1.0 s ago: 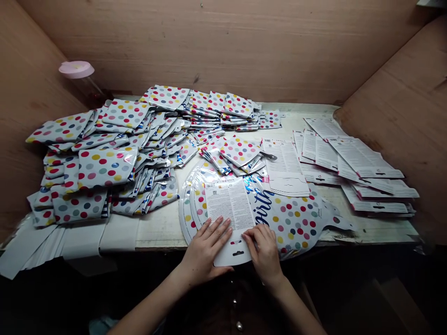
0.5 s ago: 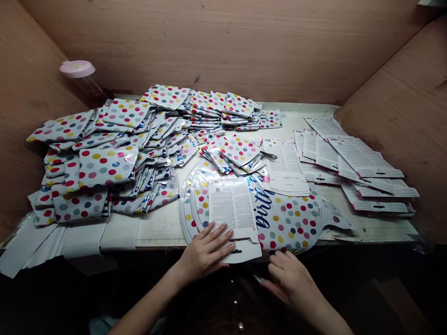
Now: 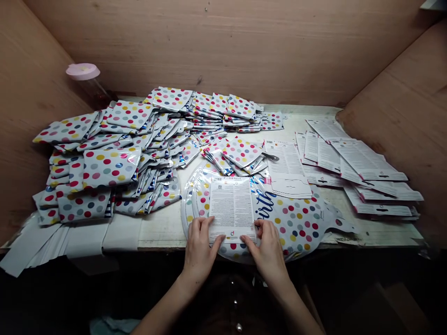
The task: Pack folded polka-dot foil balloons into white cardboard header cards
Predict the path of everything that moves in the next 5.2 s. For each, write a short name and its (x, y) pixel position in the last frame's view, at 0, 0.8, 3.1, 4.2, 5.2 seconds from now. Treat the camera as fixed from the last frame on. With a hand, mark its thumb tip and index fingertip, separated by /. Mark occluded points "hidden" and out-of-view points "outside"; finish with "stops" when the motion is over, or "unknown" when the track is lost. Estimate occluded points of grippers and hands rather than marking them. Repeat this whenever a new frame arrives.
white header card: (232, 210) (377, 158) stops
white header card: (286, 169) (286, 169) (162, 217) (159, 189) (185, 189)
folded polka-dot foil balloon: (241, 152) (241, 152) (230, 147) (238, 135) hidden
left hand: (221, 233)/(216, 219) (241, 183)/(217, 166) (133, 227)/(172, 188) (125, 189)/(151, 166) (165, 192)/(195, 173)
right hand: (247, 233)/(255, 226) (413, 174)/(437, 176) (232, 165)/(233, 153) (251, 153)/(233, 132) (225, 228)/(213, 207)

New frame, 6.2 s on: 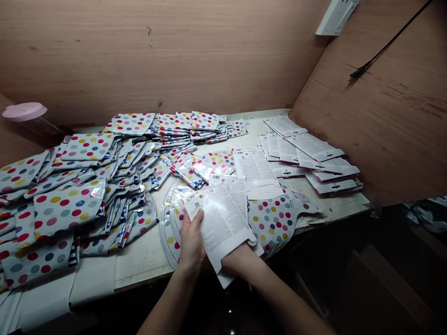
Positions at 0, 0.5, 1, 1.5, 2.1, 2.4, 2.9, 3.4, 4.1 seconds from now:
white header card: (222, 226) (214, 227) (208, 228) (208, 230) (207, 232) (202, 227) (232, 197) (307, 143) (307, 143)
white header card: (235, 191) (235, 191) (235, 191) (235, 191) (235, 191) (235, 191) (235, 191) (220, 212) (178, 236)
left hand: (201, 210)/(194, 201) (220, 233)/(226, 215) (222, 238)/(228, 220) unknown
right hand: (211, 251)/(202, 237) (242, 237)/(233, 234) (233, 237)/(233, 241) (232, 235)/(232, 240) (238, 267)/(229, 260) (233, 244)/(237, 241) (269, 211)/(272, 216) (308, 170)/(304, 178) (221, 233)/(221, 230)

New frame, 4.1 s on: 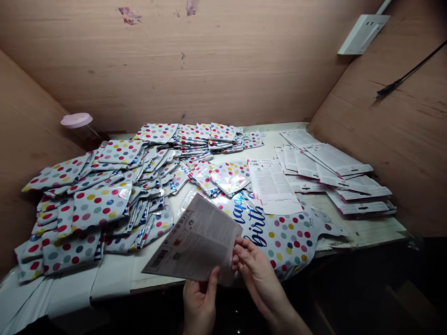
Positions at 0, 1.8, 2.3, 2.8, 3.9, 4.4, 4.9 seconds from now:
white header card: (196, 242) (171, 252) (136, 247) (154, 231) (134, 239) (164, 244) (199, 258)
folded polka-dot foil balloon: (231, 177) (231, 177) (231, 177) (229, 182) (200, 258) hidden hidden
right hand: (238, 245)/(237, 241) (171, 296)/(169, 270) (217, 232)/(205, 217) (238, 196)/(226, 179) (231, 271)/(204, 253) (212, 295)/(198, 260) (206, 323)/(200, 308)

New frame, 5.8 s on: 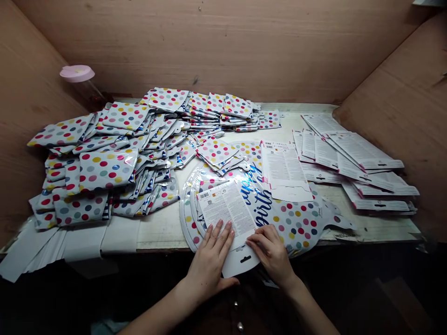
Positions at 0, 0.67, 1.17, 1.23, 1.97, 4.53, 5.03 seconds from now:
white header card: (229, 226) (234, 226) (233, 212) (232, 211) (372, 152) stops
folded polka-dot foil balloon: (208, 182) hidden hidden hidden (219, 195) (195, 283) hidden
left hand: (239, 284)/(236, 232) (234, 276)/(237, 235) (221, 238)/(215, 228) (220, 236)/(209, 225) (223, 198)/(201, 181) unknown
right hand: (252, 240)/(249, 241) (265, 278)/(268, 283) (242, 236)/(252, 233) (241, 234)/(258, 228) unknown

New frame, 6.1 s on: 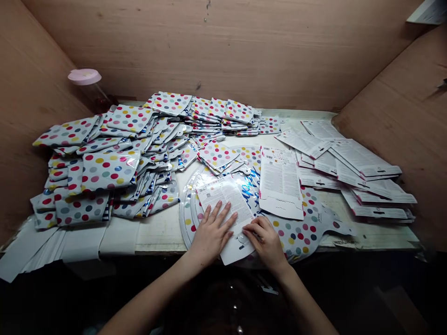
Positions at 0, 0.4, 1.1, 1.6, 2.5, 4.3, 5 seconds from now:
white header card: (227, 219) (228, 220) (230, 218) (230, 218) (230, 218) (373, 161) (373, 161)
white header card: (281, 182) (281, 182) (281, 182) (281, 182) (281, 182) (281, 182) (276, 205)
folded polka-dot foil balloon: (217, 156) (217, 156) (217, 156) (217, 156) (217, 156) (206, 149) (212, 150)
left hand: (231, 231)/(239, 214) (232, 231)/(239, 214) (240, 261)/(236, 212) unknown
right hand: (249, 229)/(244, 230) (248, 226)/(246, 230) (242, 239)/(255, 229) (275, 263)/(266, 265) (240, 247)/(250, 228) (373, 169)/(393, 167) (262, 240)/(262, 208)

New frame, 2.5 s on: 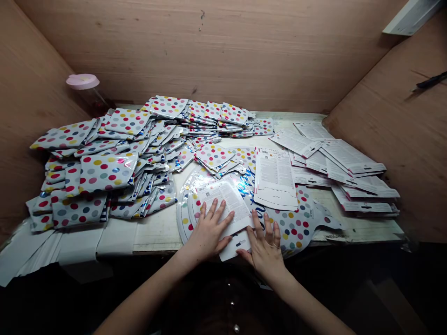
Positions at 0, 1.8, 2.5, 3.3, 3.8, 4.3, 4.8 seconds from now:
white header card: (226, 216) (356, 159) stops
white header card: (275, 180) (275, 180) (269, 202) (234, 195) (180, 237) (157, 223) (134, 207)
folded polka-dot foil balloon: (214, 157) (203, 150) (207, 150) (207, 150) (207, 150) (204, 156) (201, 233)
left hand: (229, 236)/(236, 214) (202, 155)/(195, 153) (254, 196)/(247, 192) (227, 212)/(226, 209) unknown
right hand: (237, 244)/(245, 225) (356, 165)/(375, 163) (257, 236)/(257, 205) (263, 218)/(258, 215) (228, 231)/(217, 237) (193, 171)/(196, 146) (222, 241)/(204, 226)

